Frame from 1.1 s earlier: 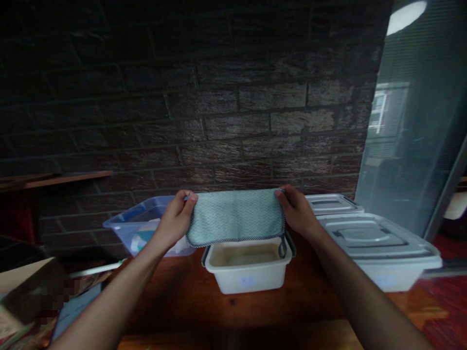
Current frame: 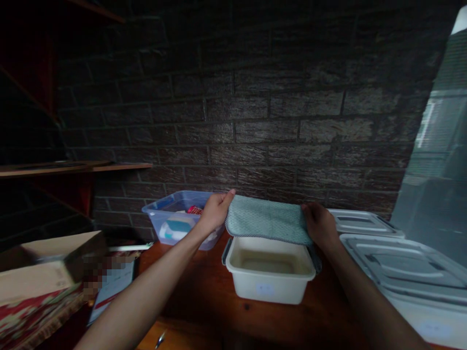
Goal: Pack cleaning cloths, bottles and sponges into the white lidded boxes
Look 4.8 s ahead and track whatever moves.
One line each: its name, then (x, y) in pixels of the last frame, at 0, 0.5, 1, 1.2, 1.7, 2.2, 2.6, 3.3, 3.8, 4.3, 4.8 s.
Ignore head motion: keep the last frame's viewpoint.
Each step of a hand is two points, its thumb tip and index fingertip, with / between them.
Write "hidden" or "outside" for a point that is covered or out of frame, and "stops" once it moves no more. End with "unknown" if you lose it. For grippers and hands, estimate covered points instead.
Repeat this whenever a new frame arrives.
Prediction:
teal cleaning cloth: (268, 220) (272, 234) (267, 235) (267, 231) (262, 216) (257, 219) (262, 218) (262, 220) (263, 219) (264, 219) (264, 226)
left hand: (237, 191)/(236, 208) (259, 191)/(256, 212) (267, 197)/(266, 198) (265, 197)/(267, 200) (258, 187)/(259, 189) (255, 188)/(255, 189) (259, 188)/(254, 176) (254, 190)/(252, 187) (253, 186)/(251, 182) (255, 186)/(253, 186) (262, 192)/(260, 187)
right hand: (304, 205)/(302, 210) (281, 213)/(282, 212) (276, 211)/(273, 213) (273, 200)/(272, 197) (277, 190)/(284, 184) (274, 191)/(277, 192) (275, 190)/(276, 193) (277, 190)/(276, 191) (278, 187)/(276, 183) (278, 186)/(276, 192) (270, 195)/(265, 199)

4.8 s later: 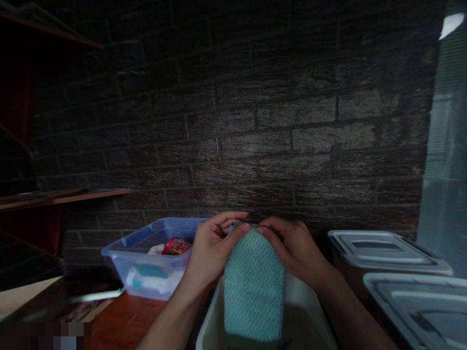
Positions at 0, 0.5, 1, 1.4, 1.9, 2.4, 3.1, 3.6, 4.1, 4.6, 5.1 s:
teal cleaning cloth: (254, 284) (249, 275) (248, 274) (257, 290) (247, 269) (242, 259) (246, 264) (246, 263) (252, 275) (258, 277) (262, 270)
left hand: (249, 226)/(248, 218) (236, 217)/(233, 212) (235, 214)/(232, 208) (256, 229)/(254, 217) (236, 214)/(237, 220) (219, 205)/(220, 212) (214, 206)/(220, 212) (216, 206)/(222, 218) (238, 214)/(234, 234) (250, 219)/(249, 233) (263, 235)/(265, 239)
right hand: (261, 231)/(255, 236) (262, 232)/(257, 229) (261, 233)/(259, 226) (258, 233)/(260, 244) (259, 237)/(261, 242) (254, 233)/(261, 244) (256, 232)/(265, 243) (254, 234)/(257, 234) (255, 232)/(254, 238) (260, 231)/(263, 242) (270, 219)/(267, 229)

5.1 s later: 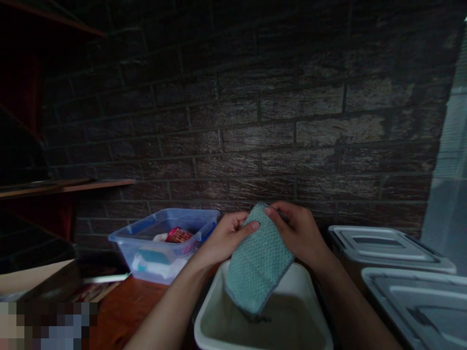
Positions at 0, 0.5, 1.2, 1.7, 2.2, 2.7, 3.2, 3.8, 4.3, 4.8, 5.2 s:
teal cleaning cloth: (259, 260) (265, 246) (279, 226) (279, 222) (273, 220) (264, 262) (269, 243) (273, 238) (275, 211) (269, 209) (249, 203)
left hand: (261, 226)/(263, 230) (258, 238)/(261, 242) (241, 230)/(247, 231) (239, 208)/(249, 218) (241, 207)/(243, 218) (260, 227)/(259, 239) (248, 227)/(254, 213) (252, 238)/(255, 238) (234, 202)/(233, 200) (230, 212)/(233, 196) (215, 195)/(216, 201)
right hand: (268, 210)/(266, 220) (283, 198)/(280, 206) (316, 186)/(313, 190) unknown

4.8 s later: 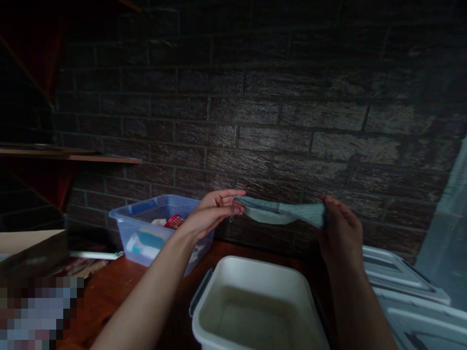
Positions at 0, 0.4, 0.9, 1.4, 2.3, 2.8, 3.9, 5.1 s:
teal cleaning cloth: (281, 212) (261, 203) (251, 238) (265, 231) (255, 267) (262, 277) (285, 235) (264, 278)
left hand: (242, 208)/(245, 193) (228, 189)/(228, 195) (249, 208)/(250, 196) (261, 218)/(261, 211) (256, 206)/(252, 203) (270, 226)/(266, 212) (249, 233)/(251, 234) (238, 242)/(235, 248)
right hand: (327, 197)/(323, 198) (303, 209)/(304, 199) (276, 230)/(284, 207) (279, 217)/(279, 222) (285, 226)/(282, 223) (281, 236)/(275, 228) (335, 200)/(332, 217) (306, 257)/(305, 266)

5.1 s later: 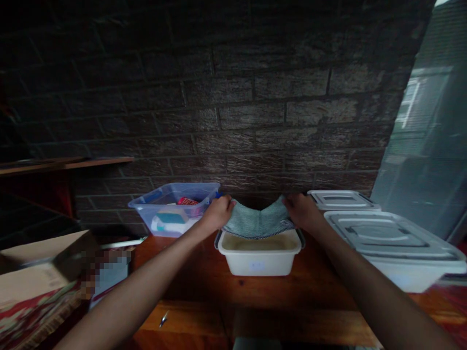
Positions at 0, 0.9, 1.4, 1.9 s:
teal cleaning cloth: (258, 221) (261, 244) (259, 246) (257, 256)
left hand: (236, 203)/(234, 208) (245, 225)/(254, 213) (248, 241)/(247, 242) (244, 251)/(249, 257)
right hand: (284, 201)/(285, 208) (272, 225)/(272, 227) (272, 238)/(270, 238) (271, 248)/(267, 249)

